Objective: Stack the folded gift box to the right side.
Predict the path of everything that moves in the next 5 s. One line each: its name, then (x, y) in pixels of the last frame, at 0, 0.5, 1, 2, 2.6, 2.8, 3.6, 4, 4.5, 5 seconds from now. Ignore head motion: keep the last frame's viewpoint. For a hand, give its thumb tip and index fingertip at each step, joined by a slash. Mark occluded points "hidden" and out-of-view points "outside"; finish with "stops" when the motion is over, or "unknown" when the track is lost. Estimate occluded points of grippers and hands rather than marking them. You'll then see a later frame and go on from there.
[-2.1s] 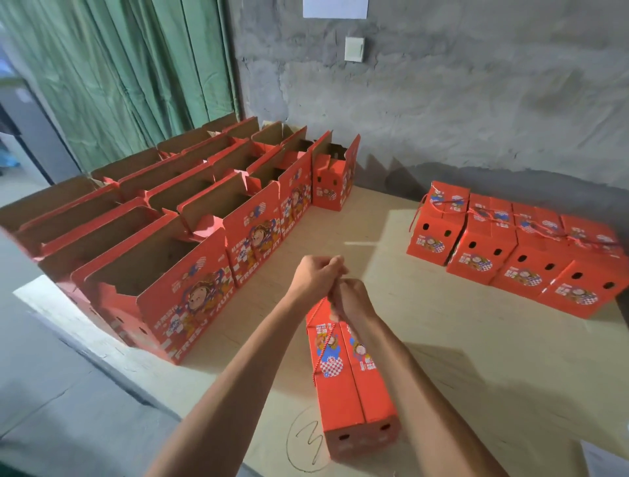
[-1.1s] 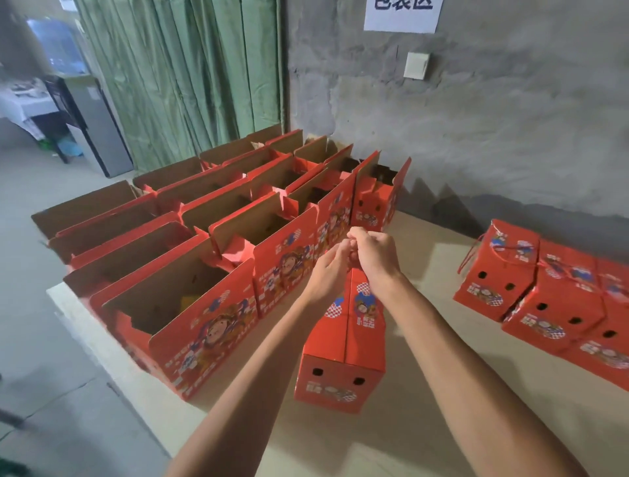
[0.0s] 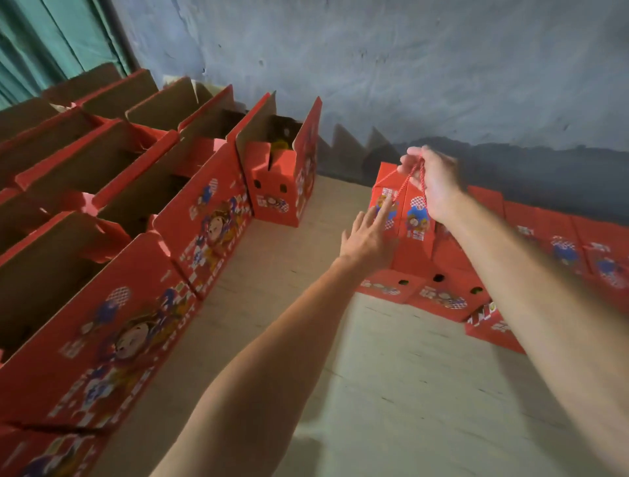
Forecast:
red cardboard gift box: (281, 163) (281, 163) (281, 163) (277, 159) (283, 186) (281, 220) (268, 437) outside outside outside
left hand: (398, 235)/(389, 196) (387, 216)/(393, 202) (392, 233)/(369, 214) (303, 150)/(297, 154) (291, 184)/(295, 194) (289, 225)/(295, 236) outside outside outside outside
right hand: (416, 153)/(408, 154) (403, 184)/(396, 193) (408, 231)/(414, 214) (315, 177)/(310, 151) (327, 194)/(332, 178) (320, 221)/(320, 197) outside/(342, 448) outside outside outside

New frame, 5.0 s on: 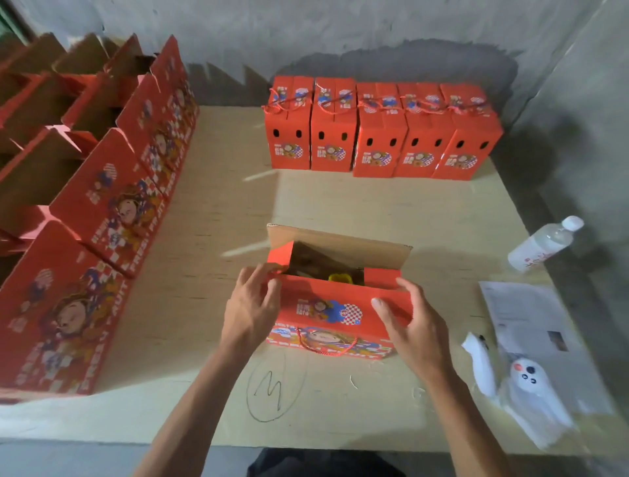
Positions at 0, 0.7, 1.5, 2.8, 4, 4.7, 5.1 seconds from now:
red cardboard gift box: (334, 300) (328, 302) (330, 309) (329, 307) (332, 304) (327, 314) (327, 313)
left hand: (273, 278)/(281, 264) (284, 291)/(283, 282) (301, 292)/(294, 294) (292, 297)/(293, 269) (284, 289)/(282, 272) (294, 285)/(258, 255) (296, 286)/(289, 268)
right hand: (378, 300)/(396, 282) (385, 294)/(395, 282) (384, 290)/(385, 298) (373, 289)/(403, 279) (387, 278)/(407, 264) (369, 288)/(378, 278) (369, 287)/(379, 274)

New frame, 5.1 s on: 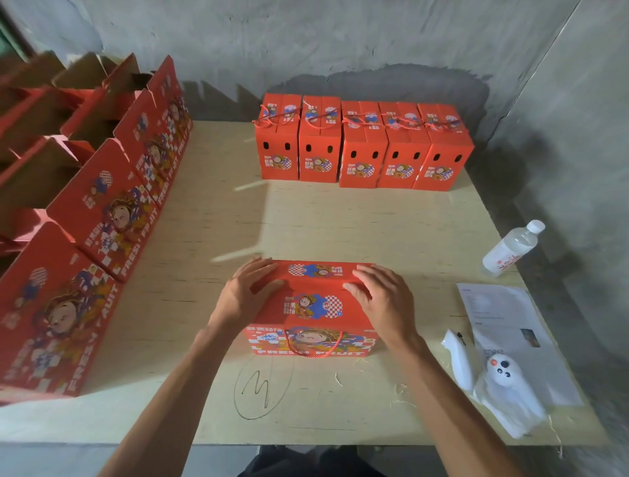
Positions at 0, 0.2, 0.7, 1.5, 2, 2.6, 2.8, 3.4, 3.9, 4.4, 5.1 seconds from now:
red cardboard gift box: (312, 307) (313, 306) (314, 308) (312, 309) (312, 308) (313, 309) (313, 309) (313, 308) (317, 307) (315, 308) (298, 299)
left hand: (282, 283)/(276, 267) (280, 281)/(276, 266) (272, 278)/(271, 265) (272, 279)/(276, 285) (272, 284)/(268, 295) (276, 285)/(274, 293) (260, 279)/(267, 298) (279, 287)/(270, 291) (289, 286)/(290, 260) (266, 305)/(274, 326) (269, 262)/(264, 291)
right hand: (350, 284)/(361, 272) (350, 283)/(361, 273) (364, 278)/(367, 273) (367, 281)/(373, 309) (367, 283)/(365, 303) (370, 288)/(361, 295) (379, 287)/(364, 300) (342, 284)/(366, 276) (313, 294)/(325, 271) (364, 267)/(363, 273) (327, 298)/(332, 324)

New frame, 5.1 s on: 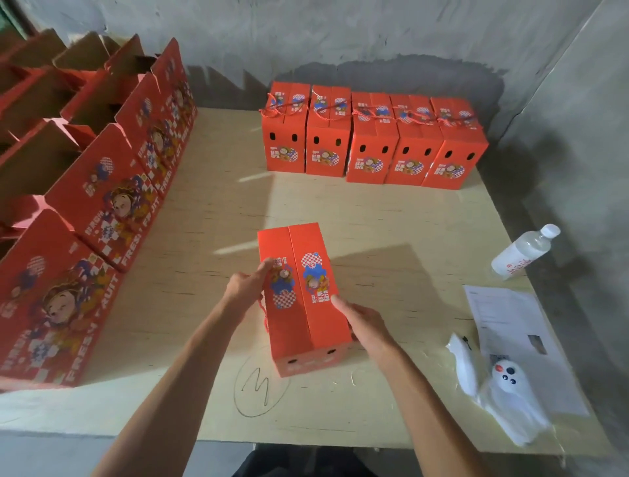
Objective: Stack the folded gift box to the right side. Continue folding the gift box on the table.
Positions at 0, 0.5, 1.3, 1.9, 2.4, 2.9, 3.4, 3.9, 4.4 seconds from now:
red cardboard gift box: (303, 298) (308, 303) (271, 281) (220, 164) (216, 114) (247, 108) (248, 121) (244, 113) (244, 120)
left hand: (273, 259)/(267, 288) (299, 234)/(300, 254) (237, 225)/(228, 223) (220, 140)/(175, 124) (217, 102)/(184, 84) (240, 91)/(222, 73) (249, 98)/(237, 87) (224, 85)/(213, 67) (140, 118)/(121, 89)
right hand: (333, 299)/(337, 325) (299, 254)/(300, 266) (244, 188)/(234, 201) (193, 64)/(181, 68) (198, 42)/(187, 43) (233, 41)/(227, 43) (241, 62)/(242, 60) (211, 66)/(217, 69) (126, 103)/(135, 87)

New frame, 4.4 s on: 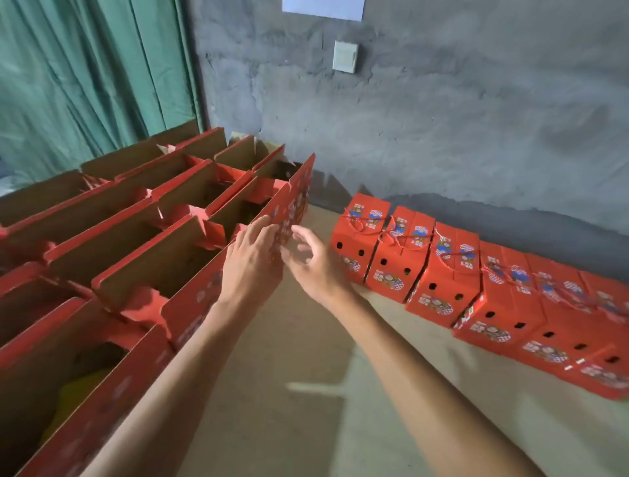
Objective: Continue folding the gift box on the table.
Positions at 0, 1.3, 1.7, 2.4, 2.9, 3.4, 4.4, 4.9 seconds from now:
red cardboard gift box: (69, 403) (82, 450) outside outside outside outside outside outside
left hand: (282, 257)/(276, 226) (84, 471)/(81, 462) outside outside outside outside outside/(370, 463) outside
right hand: (279, 249)/(289, 228) (145, 383)/(151, 366) (209, 402)/(205, 393) outside outside outside outside outside

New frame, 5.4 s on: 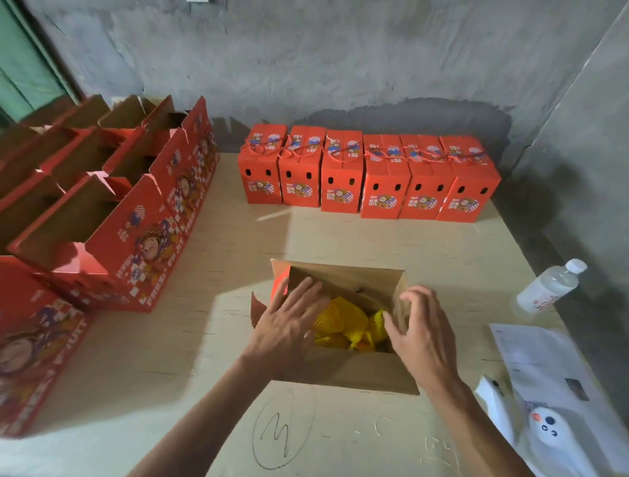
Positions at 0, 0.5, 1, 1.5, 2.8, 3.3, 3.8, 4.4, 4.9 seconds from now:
red cardboard gift box: (336, 327) (333, 325) (336, 324) (335, 326) (330, 330) (328, 324) (323, 321) (327, 317) (330, 322)
left hand: (314, 329)/(326, 299) (246, 299)/(243, 318) (259, 293)/(252, 319) (299, 295)/(268, 289) (349, 377)/(342, 361) (334, 377)/(342, 370) (339, 374)/(343, 364) (341, 372)/(343, 362) (334, 358)/(324, 347)
right hand: (390, 313)/(405, 300) (421, 300)/(427, 327) (418, 302)/(424, 320) (424, 292)/(420, 317) (343, 273)/(345, 270) (342, 241)/(349, 249) (344, 249)/(350, 254) (343, 242)/(349, 247) (369, 262)/(376, 248)

